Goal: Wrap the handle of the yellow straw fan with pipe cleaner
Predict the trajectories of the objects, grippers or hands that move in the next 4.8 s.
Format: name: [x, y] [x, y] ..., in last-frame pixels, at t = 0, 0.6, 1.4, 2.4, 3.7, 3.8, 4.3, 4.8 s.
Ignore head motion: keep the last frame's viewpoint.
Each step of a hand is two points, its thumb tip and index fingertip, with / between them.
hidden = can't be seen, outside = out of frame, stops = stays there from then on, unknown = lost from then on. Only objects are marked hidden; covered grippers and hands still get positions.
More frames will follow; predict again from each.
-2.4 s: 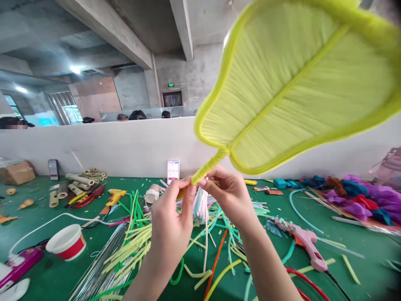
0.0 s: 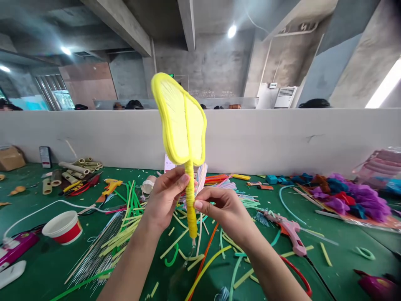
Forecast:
yellow straw fan: [185, 138] [195, 135] [177, 123] [140, 134] [192, 135] [199, 133] [190, 121] [185, 125]
left hand: [192, 174]/[194, 174] [199, 176]/[200, 166] [189, 169]/[193, 169] [184, 167]/[185, 169] [189, 170]/[196, 181] [191, 172]/[199, 179] [186, 173]/[197, 171] [186, 178]/[197, 178]
right hand: [191, 202]/[194, 207] [195, 198]/[189, 203] [186, 200]/[185, 201] [186, 199]/[183, 199] [173, 215]/[178, 216] [174, 215]/[177, 214] [177, 217]/[181, 214] [176, 224]/[184, 221]

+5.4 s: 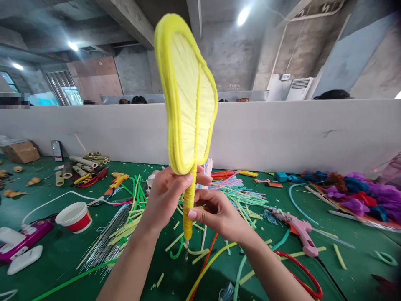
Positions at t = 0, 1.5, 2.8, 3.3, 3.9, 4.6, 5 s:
yellow straw fan: [189, 117] [189, 129] [171, 113] [190, 140] [195, 126] [185, 131] [193, 134]
left hand: [190, 174]/[202, 169] [195, 163]/[202, 163] [191, 166]/[198, 170] [189, 160]/[199, 162] [199, 169]/[200, 164] [201, 169]/[198, 164] [191, 161]/[200, 162]
right hand: [182, 219]/[189, 213] [189, 194]/[193, 205] [201, 204]/[197, 213] [193, 190]/[193, 198] [194, 187]/[194, 195] [191, 187]/[195, 194] [193, 192]/[191, 196]

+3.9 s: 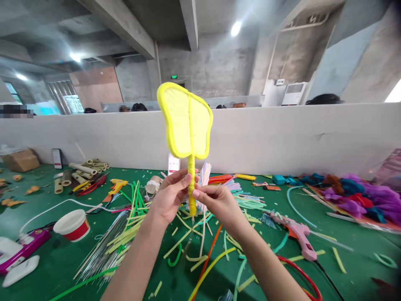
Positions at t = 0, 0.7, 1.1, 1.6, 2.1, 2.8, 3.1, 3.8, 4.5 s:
yellow straw fan: [189, 134] [180, 138] [188, 141] [188, 143] [181, 138] [182, 154] [180, 147] [179, 151] [196, 139]
left hand: [193, 175]/[195, 170] [195, 174]/[193, 170] [186, 167]/[195, 167] [192, 174]/[197, 176] [190, 170]/[196, 174] [188, 170]/[194, 174] [193, 168]/[200, 171] [185, 167]/[193, 173] [192, 170]/[200, 175]
right hand: [189, 192]/[189, 200] [187, 192]/[191, 199] [188, 197]/[187, 201] [184, 205]/[188, 206] [190, 197]/[195, 209] [190, 193]/[193, 212] [188, 195]/[192, 208] [186, 203]/[188, 212] [184, 205]/[185, 210]

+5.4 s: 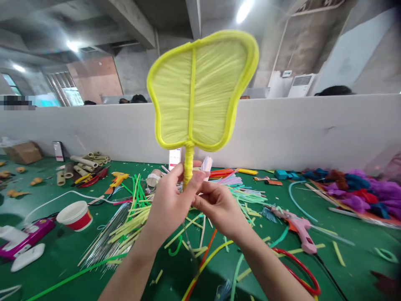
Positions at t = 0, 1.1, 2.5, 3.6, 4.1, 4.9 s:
yellow straw fan: [195, 109] [186, 102] [154, 96] [158, 99] [133, 89] [160, 94]
left hand: [201, 170]/[204, 166] [188, 162]/[208, 166] [185, 168]/[191, 169] [185, 164]/[195, 157] [186, 165]/[194, 161] [190, 163]/[198, 157]
right hand: [183, 201]/[187, 200] [187, 202]/[186, 200] [199, 197]/[203, 205] [198, 187]/[196, 196] [198, 195]/[199, 199] [189, 193]/[194, 194]

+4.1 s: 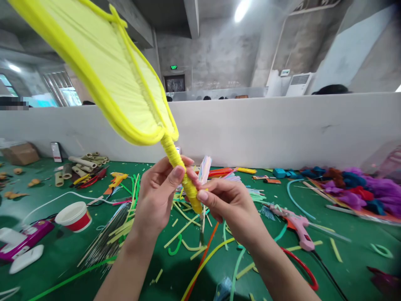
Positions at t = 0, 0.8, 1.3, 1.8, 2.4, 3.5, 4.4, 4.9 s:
yellow straw fan: [128, 88] [156, 93] [156, 99] [185, 92] [194, 104] [191, 140] [184, 114] [192, 125]
left hand: [184, 165]/[191, 160] [188, 163]/[196, 156] [183, 167]/[196, 169] [186, 163]/[197, 164] [179, 155]/[197, 157] [186, 160]/[190, 169] [182, 165]/[186, 173] [185, 162]/[188, 173]
right hand: [196, 194]/[197, 198] [187, 192]/[192, 193] [188, 200]/[192, 202] [185, 195]/[191, 201] [187, 187]/[189, 189] [186, 190]/[189, 184] [190, 187]/[188, 186] [212, 168]/[210, 184]

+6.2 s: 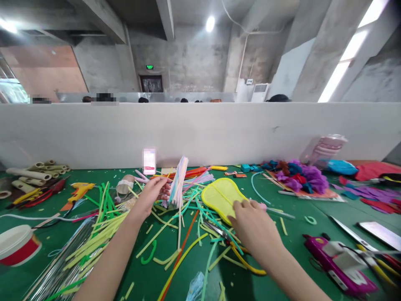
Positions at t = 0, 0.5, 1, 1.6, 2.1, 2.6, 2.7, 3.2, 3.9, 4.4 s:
yellow straw fan: [227, 202] [227, 183] [196, 191] [192, 199] [176, 207] [171, 205] [170, 206] [167, 205] [174, 184] [144, 192]
left hand: [171, 178]/[170, 181] [170, 175]/[170, 180] [157, 166]/[169, 171] [174, 174]/[176, 173] [160, 170]/[157, 171] [144, 164]/[149, 168] [140, 166]/[149, 168] [134, 169]/[144, 169] [174, 208]/[174, 200] [178, 214]/[173, 212]
right hand: [232, 217]/[233, 215] [252, 210]/[249, 207] [203, 214]/[200, 221] [199, 223]/[194, 230] [193, 227]/[188, 237] [195, 221]/[174, 237] [195, 220]/[172, 238] [175, 259]/[169, 243] [182, 240]/[185, 248] [184, 238]/[187, 234]

